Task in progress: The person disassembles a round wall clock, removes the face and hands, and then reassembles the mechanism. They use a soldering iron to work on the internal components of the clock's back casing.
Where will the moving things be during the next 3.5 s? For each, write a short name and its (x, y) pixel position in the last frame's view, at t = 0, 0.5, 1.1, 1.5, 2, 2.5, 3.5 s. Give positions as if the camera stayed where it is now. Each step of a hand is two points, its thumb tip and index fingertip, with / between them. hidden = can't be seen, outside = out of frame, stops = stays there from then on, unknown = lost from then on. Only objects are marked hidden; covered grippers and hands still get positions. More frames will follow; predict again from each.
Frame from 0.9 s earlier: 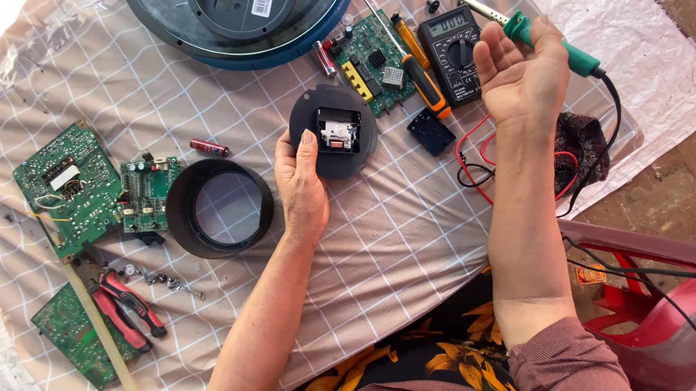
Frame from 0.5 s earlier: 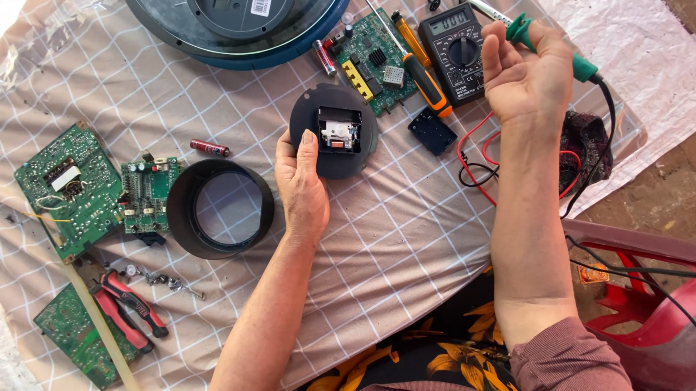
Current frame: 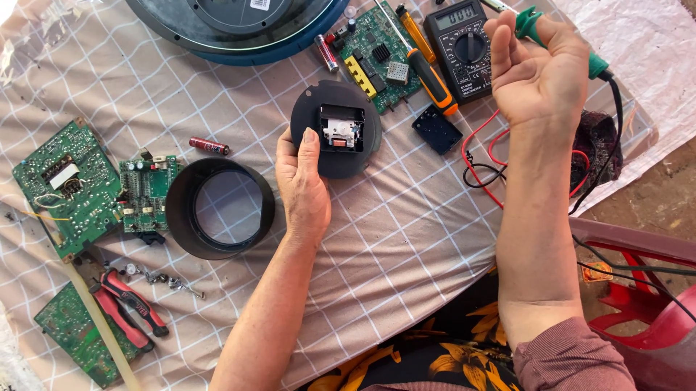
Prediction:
green-handled soldering iron: (533, 26) (518, 38) stops
left hand: (309, 134)/(309, 121) (311, 134)/(312, 121) (306, 132)/(305, 124) (297, 132)/(298, 122) (294, 129)/(298, 121) (291, 130)/(298, 124) (304, 133)/(312, 128)
right hand: (537, 19)/(526, 23) (601, 6)/outside (384, 79)/(379, 74) (340, 135)/(352, 75) (325, 159)/(326, 94) (325, 150)/(336, 91) (369, 95)/(364, 89)

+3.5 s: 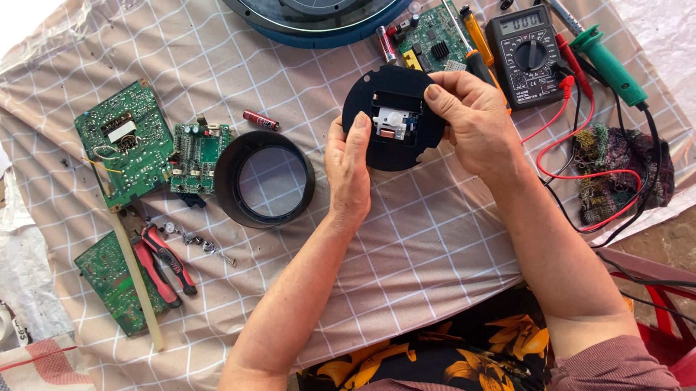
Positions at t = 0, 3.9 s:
round black clock back plate with mechanism: (394, 117) (424, 133)
left hand: (359, 118)/(365, 115) outside
right hand: (428, 89)/(423, 84) (468, 98)/(460, 100)

